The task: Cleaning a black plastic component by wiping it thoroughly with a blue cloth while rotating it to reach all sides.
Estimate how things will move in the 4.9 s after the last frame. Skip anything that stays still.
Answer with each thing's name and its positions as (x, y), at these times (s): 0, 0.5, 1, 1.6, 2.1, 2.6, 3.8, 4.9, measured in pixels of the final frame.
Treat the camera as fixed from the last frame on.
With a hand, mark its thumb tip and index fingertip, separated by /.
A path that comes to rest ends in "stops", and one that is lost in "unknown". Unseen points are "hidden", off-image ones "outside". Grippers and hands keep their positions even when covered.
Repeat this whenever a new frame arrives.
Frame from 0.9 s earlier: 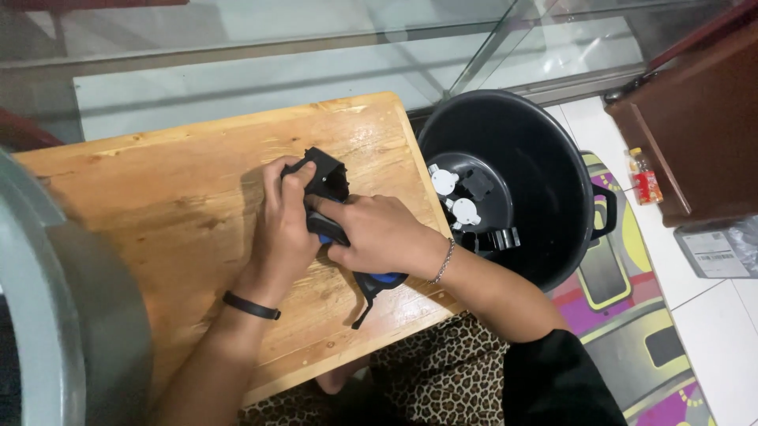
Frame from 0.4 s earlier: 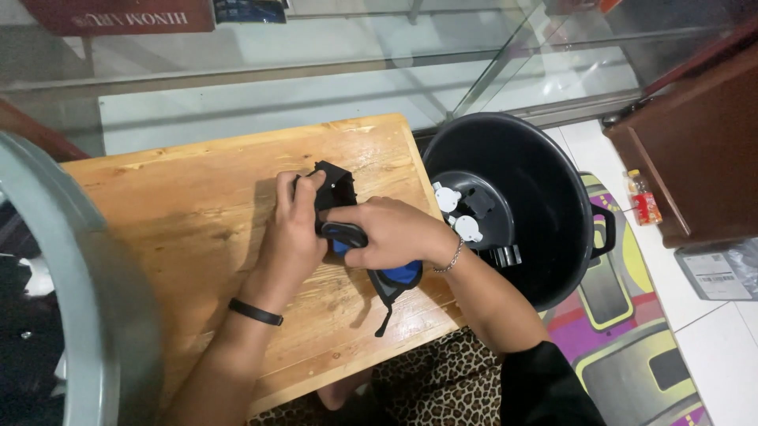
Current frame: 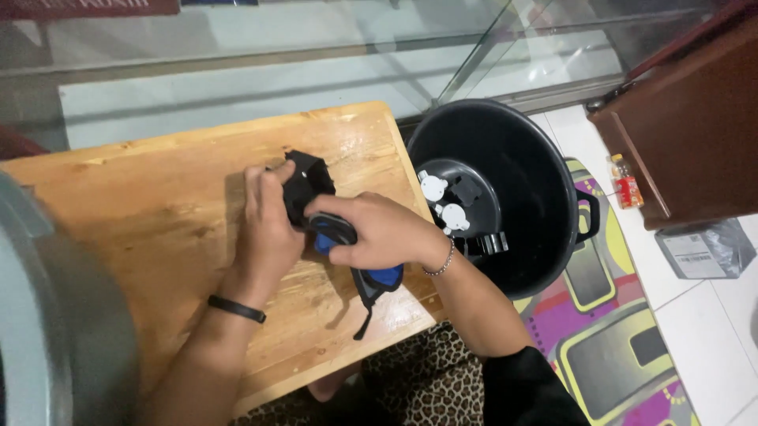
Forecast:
blue and gray cloth: (358, 254) (357, 252) (353, 242) (356, 237) (358, 231) (349, 248) (344, 244) (364, 229)
left hand: (299, 198)/(290, 166) (297, 193)/(296, 165) (296, 188)/(293, 160) (304, 188)/(289, 162) (298, 189)/(285, 160) (296, 187)/(284, 163) (302, 204)/(291, 165) (291, 198)/(287, 151)
right hand: (335, 255)/(306, 219) (335, 250)/(315, 204) (336, 238)/(315, 191) (338, 232)/(306, 195) (341, 224)/(310, 190) (332, 244)/(304, 200) (326, 239)/(300, 201) (350, 221)/(336, 192)

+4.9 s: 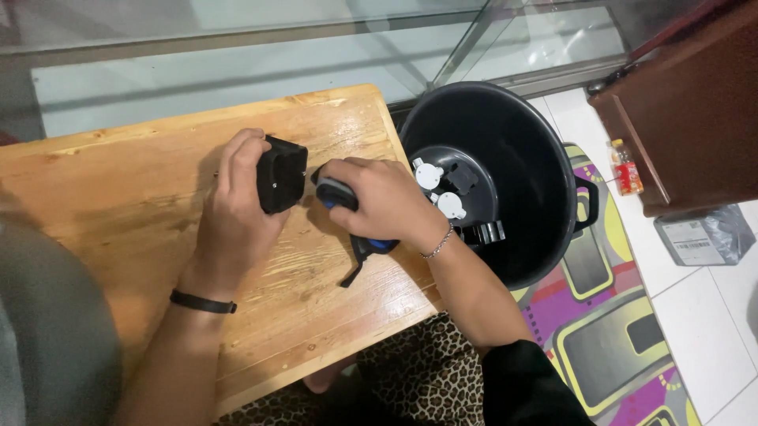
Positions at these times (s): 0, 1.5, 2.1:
blue and gray cloth: (354, 221) (348, 231) (340, 236)
left hand: (276, 190)/(268, 140) (275, 192)/(285, 150) (284, 188)/(280, 154)
right hand: (339, 214)/(324, 184) (327, 224)/(308, 196) (315, 237)/(275, 199)

